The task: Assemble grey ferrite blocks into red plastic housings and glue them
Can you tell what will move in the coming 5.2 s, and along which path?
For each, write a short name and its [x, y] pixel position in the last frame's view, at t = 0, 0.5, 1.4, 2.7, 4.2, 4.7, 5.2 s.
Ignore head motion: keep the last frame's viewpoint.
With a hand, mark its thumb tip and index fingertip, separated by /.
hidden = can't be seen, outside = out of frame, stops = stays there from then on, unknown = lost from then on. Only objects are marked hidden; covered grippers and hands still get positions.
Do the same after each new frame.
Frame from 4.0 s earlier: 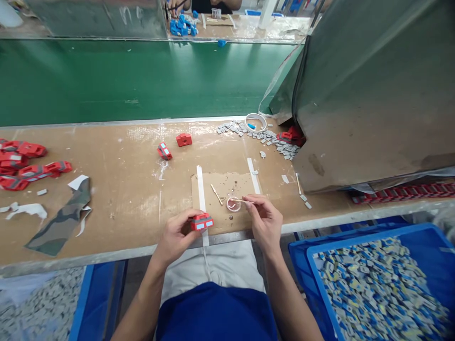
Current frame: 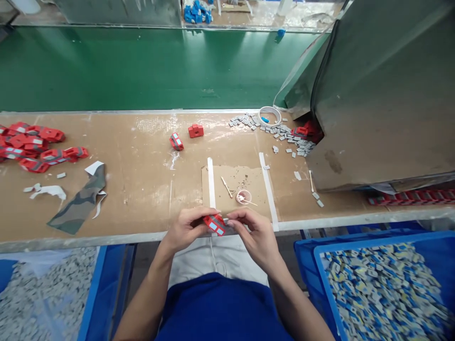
red plastic housing: [215, 224] [215, 225] [217, 230] [217, 222] [329, 235] [375, 196] hidden
left hand: [213, 224]/[220, 214] [215, 225]/[221, 215] [219, 232]/[225, 222] [211, 227]/[209, 230] [187, 158]/[186, 150] unknown
right hand: [226, 220]/[224, 223] [224, 219]/[224, 226] [222, 227]/[224, 235] [217, 229]/[215, 217] [338, 240]/[328, 242] [375, 200]/[366, 197] [376, 215]/[370, 210]

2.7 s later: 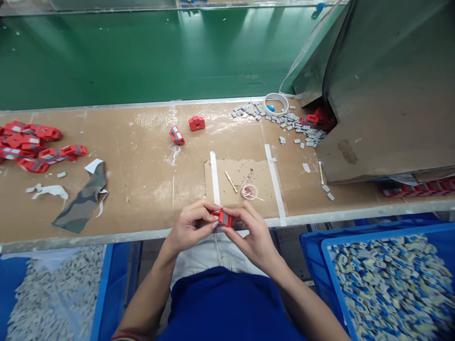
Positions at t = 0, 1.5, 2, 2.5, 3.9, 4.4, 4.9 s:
red plastic housing: [223, 218] [342, 229] [391, 187] hidden hidden hidden hidden
red plastic housing: [176, 136] [176, 136] hidden hidden [195, 208] [208, 206] [221, 208]
left hand: [217, 223]/[214, 227] [189, 152]/[188, 144] unknown
right hand: [223, 225]/[221, 213] [352, 235]/[340, 236] [392, 191]/[382, 188] [393, 207]/[386, 202] [261, 190]/[253, 190] [269, 190]/[266, 192] [272, 190]/[270, 194]

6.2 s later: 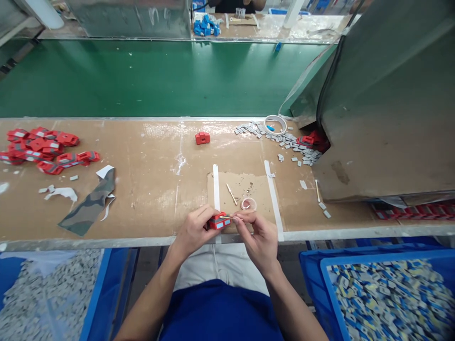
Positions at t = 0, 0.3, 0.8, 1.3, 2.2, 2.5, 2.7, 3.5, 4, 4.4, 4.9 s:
red plastic housing: [220, 222] [219, 220] [218, 218] [220, 222] [217, 231] [217, 231] [216, 230] [220, 240] [219, 237] [222, 225] [221, 231]
thin glue applicator stick: [228, 217] [259, 208] stops
small grey ferrite block: hidden hidden hidden [295, 170] [226, 228] [225, 229] [223, 226] [226, 237] hidden hidden hidden
left hand: [223, 222]/[223, 221] [221, 221]/[222, 218] [219, 221]/[221, 218] [218, 223]/[225, 208] [218, 235]/[222, 223] [219, 233]/[223, 223] [218, 230]/[224, 221] [220, 239]/[229, 232] [217, 237]/[222, 230] [214, 230]/[219, 228] [215, 236]/[212, 237]
right hand: [236, 219]/[236, 225] [268, 210]/[267, 213] [290, 172]/[285, 168] [298, 174]/[290, 174] [229, 227]/[226, 231] [229, 227]/[225, 232] [228, 227]/[224, 234] [225, 237]/[226, 245] [225, 240]/[223, 228] [224, 233]/[224, 218] [222, 240]/[220, 227]

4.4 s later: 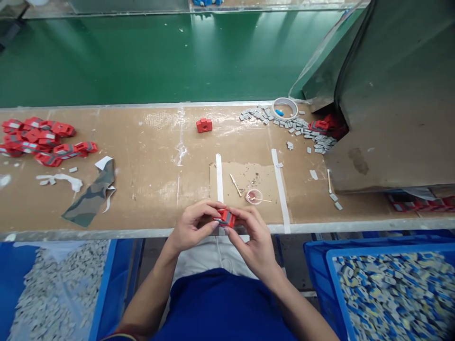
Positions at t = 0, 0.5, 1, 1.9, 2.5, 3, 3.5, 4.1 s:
red plastic housing: [225, 218] [224, 224] [222, 221] [352, 229] [400, 201] hidden hidden hidden
red plastic housing: [204, 125] [204, 125] [204, 125] [204, 125] [204, 125] [204, 125] [202, 160] [225, 216]
left hand: [217, 223]/[222, 220] [217, 229]/[215, 230] [223, 234]/[227, 215] [211, 219]/[214, 209] unknown
right hand: [227, 226]/[227, 211] [225, 233]/[223, 220] [230, 228]/[226, 222] [364, 237]/[352, 239] [400, 199]/[392, 198] [377, 221]/[382, 215] [345, 227]/[345, 221] [265, 198]/[257, 197]

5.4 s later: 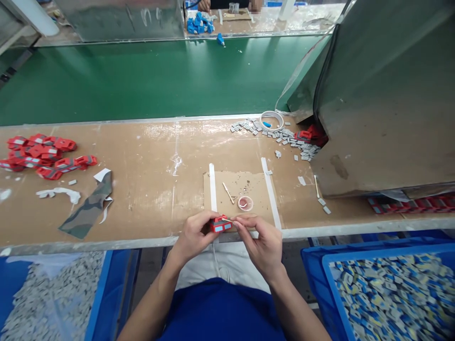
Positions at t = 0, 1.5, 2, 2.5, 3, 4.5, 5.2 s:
thin glue applicator stick: [229, 220] [252, 208] stops
small grey ferrite block: hidden hidden [293, 149] [234, 229] [226, 227] hidden hidden
right hand: [235, 222]/[234, 227] [294, 158]/[290, 156] [291, 152]/[286, 156] [235, 231]/[232, 230] [229, 227]/[229, 236] [227, 234]/[226, 218] [227, 234]/[228, 222]

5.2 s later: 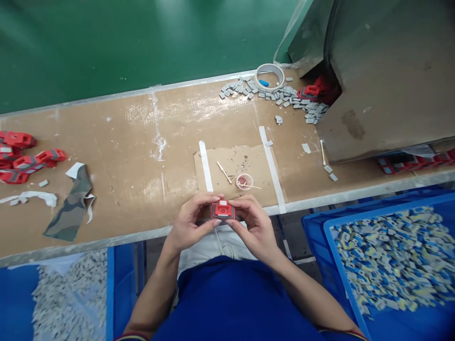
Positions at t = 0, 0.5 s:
right hand: [226, 218]/[226, 205] [227, 218]/[225, 223]

